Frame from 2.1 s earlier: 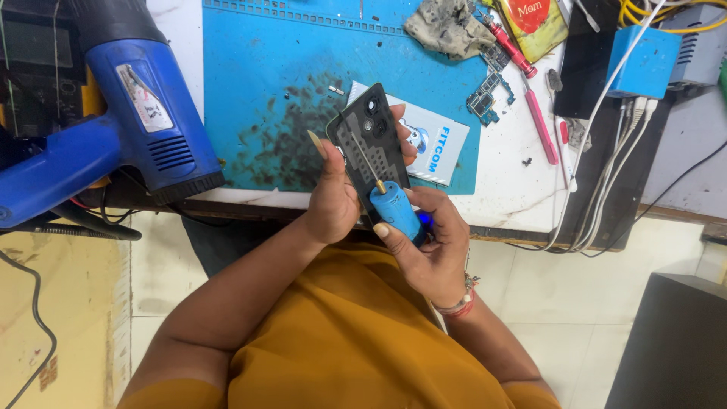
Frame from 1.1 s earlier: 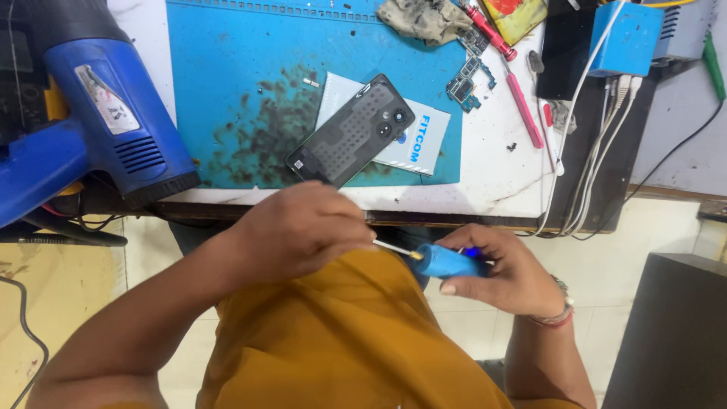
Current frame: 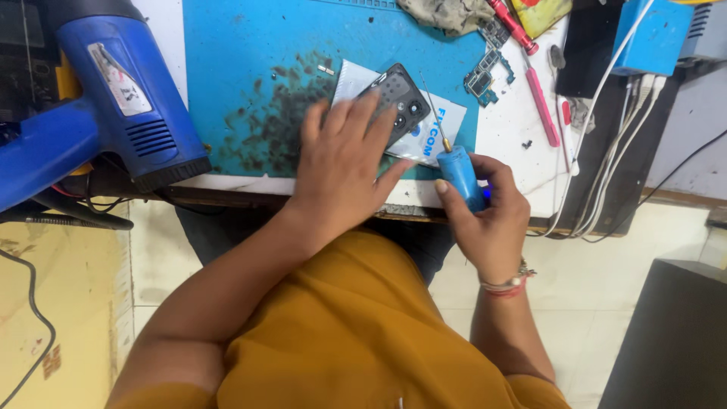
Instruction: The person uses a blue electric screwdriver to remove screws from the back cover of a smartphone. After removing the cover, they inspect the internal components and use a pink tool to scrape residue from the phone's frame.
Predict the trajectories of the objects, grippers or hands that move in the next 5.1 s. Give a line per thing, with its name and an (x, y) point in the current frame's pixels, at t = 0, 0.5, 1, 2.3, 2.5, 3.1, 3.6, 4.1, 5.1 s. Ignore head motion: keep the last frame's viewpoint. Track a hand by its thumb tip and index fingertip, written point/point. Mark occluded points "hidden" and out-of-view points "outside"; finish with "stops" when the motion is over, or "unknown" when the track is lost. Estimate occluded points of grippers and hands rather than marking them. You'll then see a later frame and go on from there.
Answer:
black smartphone: (369, 125) (350, 143) (350, 144) (349, 145) (348, 145) (348, 146) (348, 145) (348, 146) (346, 127)
blue electric screwdriver: (461, 180) (450, 189) (444, 189) (443, 188) (441, 188) (437, 189) (436, 187) (434, 187) (434, 258)
left hand: (406, 162)/(391, 111) (384, 170)/(394, 116) (381, 165)/(393, 112) (384, 168)/(393, 113) (383, 167)/(392, 114) (382, 169)/(391, 115) (384, 176)/(390, 120) (383, 177)/(387, 120) (349, 248)/(356, 238)
right hand: (442, 185)/(470, 162) (435, 193)/(461, 172) (429, 194)/(454, 172) (426, 191)/(452, 172) (424, 191)/(451, 172) (420, 192)/(447, 174) (417, 193)/(444, 173) (416, 193)/(442, 173) (433, 285)/(425, 243)

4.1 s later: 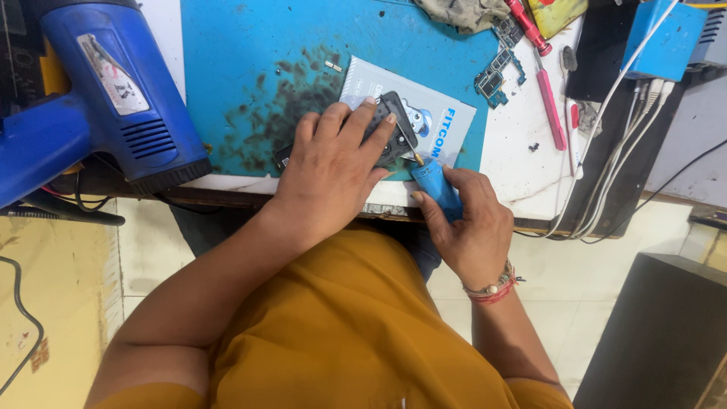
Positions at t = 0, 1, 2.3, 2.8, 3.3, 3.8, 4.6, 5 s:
black smartphone: (348, 144) (348, 127) (360, 127) (340, 108) stops
blue electric screwdriver: (436, 189) (434, 262) (488, 194) (459, 193) (455, 194) stops
left hand: (383, 176)/(389, 117) (349, 255)/(357, 245) (374, 173)/(379, 109) (355, 190)/(373, 126) (371, 175)/(374, 117) stops
right hand: (417, 194)/(445, 174) (432, 289)/(425, 246) (471, 205)/(494, 175) (440, 201)/(466, 174) (437, 202)/(464, 179) (436, 202)/(462, 178) (435, 199)/(462, 175) (432, 196)/(459, 174)

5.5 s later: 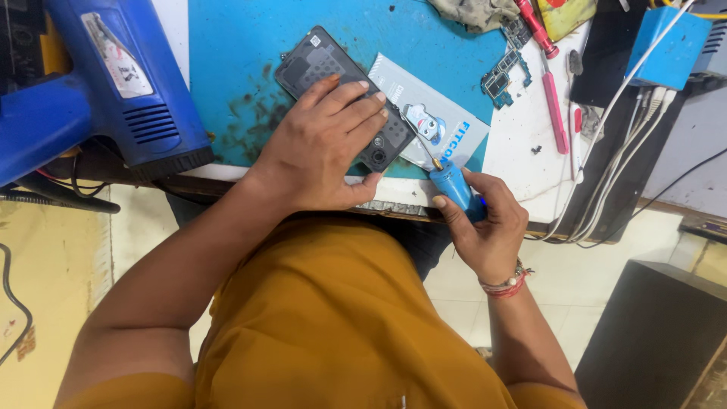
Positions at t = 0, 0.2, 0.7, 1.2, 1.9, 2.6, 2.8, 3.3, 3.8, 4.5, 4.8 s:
blue electric screwdriver: (456, 190) (456, 189) (455, 193) (456, 190) (458, 182) (450, 194) (450, 193) (461, 201) (463, 204) (458, 200) (453, 201)

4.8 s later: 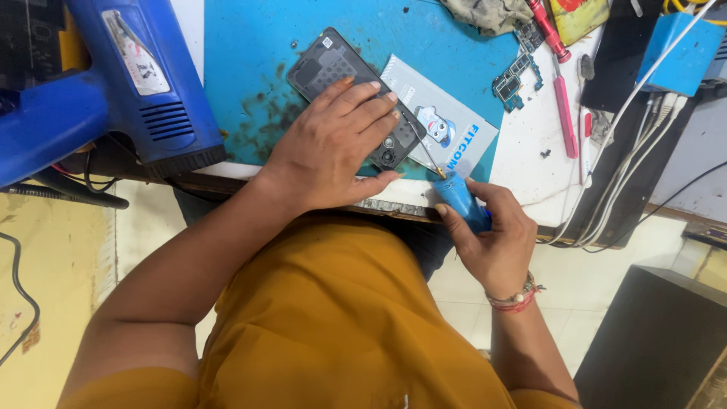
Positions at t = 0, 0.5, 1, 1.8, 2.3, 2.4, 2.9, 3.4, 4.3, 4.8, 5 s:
blue electric screwdriver: (460, 201) (457, 196) (444, 171) (412, 111) (406, 121) (404, 123) (392, 141) (387, 145) stops
left hand: (392, 175)/(393, 117) (393, 176)/(392, 119) (393, 174)/(389, 118) (392, 171)/(384, 129) (356, 157)/(310, 103) (347, 154)/(300, 99) (344, 153)/(308, 99) (343, 152)/(309, 98) (337, 148)/(309, 99) stops
right hand: (440, 206)/(470, 187) (438, 199)/(465, 180) (427, 179)/(453, 154) (394, 127)/(416, 94) (392, 137)/(412, 103) (389, 139)/(409, 105) (378, 156)/(394, 119) (373, 159)/(389, 122) stops

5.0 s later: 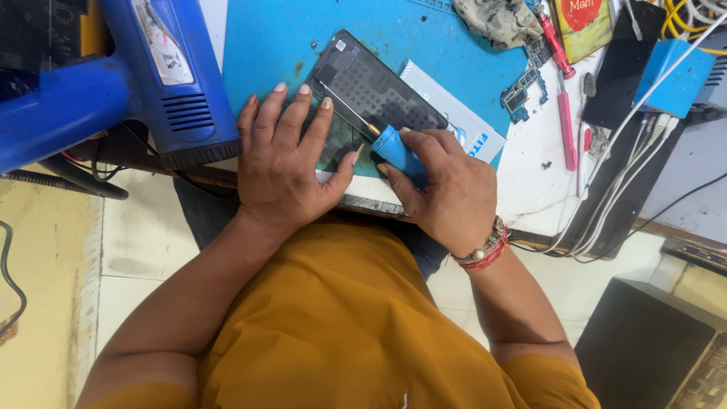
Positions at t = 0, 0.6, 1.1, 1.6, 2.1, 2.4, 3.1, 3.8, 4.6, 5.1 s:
black smartphone: (375, 98) (376, 98) (376, 98) (381, 99) (389, 103) (389, 103) (401, 106) (453, 133) stops
blue electric screwdriver: (400, 156) (397, 157) (399, 153) (402, 156) (433, 251) (442, 273) (477, 189) (467, 205) (461, 201) (457, 198)
left hand: (349, 153)/(325, 103) (349, 153)/(325, 103) (349, 153)/(325, 101) (348, 156)/(326, 107) (358, 241)/(368, 231) (338, 254)/(340, 246) (401, 164)/(374, 81) (398, 179)/(398, 132) stops
right hand: (384, 169)/(403, 135) (382, 171)/(401, 135) (384, 168)/(401, 133) (387, 171)/(407, 139) (427, 280)/(428, 234) (446, 301)/(441, 260) (457, 198)/(491, 171) (448, 212)/(475, 187) unknown

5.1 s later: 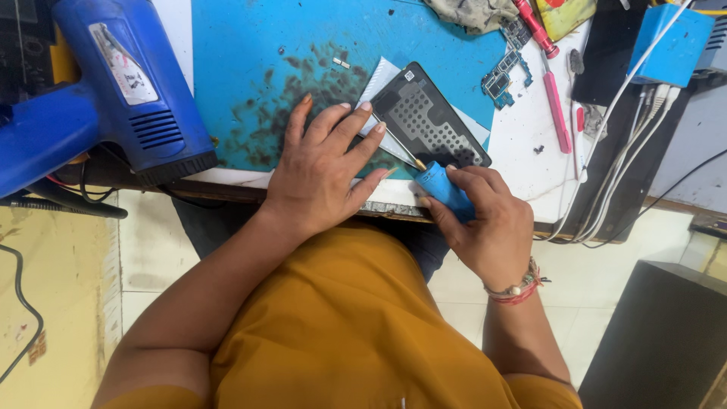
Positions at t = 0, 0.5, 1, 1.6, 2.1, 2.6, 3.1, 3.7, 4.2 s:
black smartphone: (429, 123) (427, 122) (428, 123) (428, 122) (428, 122) (426, 126) (426, 126) (435, 138) (436, 138)
blue electric screwdriver: (444, 191) (441, 185) (441, 185) (440, 182) (438, 181) (449, 201) (461, 244) (460, 192) (443, 190)
left hand: (383, 174)/(380, 130) (383, 173)/(379, 129) (383, 173)/(379, 129) (383, 173)/(380, 128) (384, 173)/(378, 128) (372, 185)/(363, 136) (326, 203)/(327, 201) (397, 169)/(397, 127) (396, 169)/(393, 134)
right hand: (428, 200)/(450, 171) (423, 194)/(450, 167) (424, 196)/(449, 167) (423, 193)/(451, 166) (422, 189)/(449, 163) (433, 216)/(457, 188) (458, 264)/(465, 228) (438, 195)/(469, 174) (424, 192)/(452, 173)

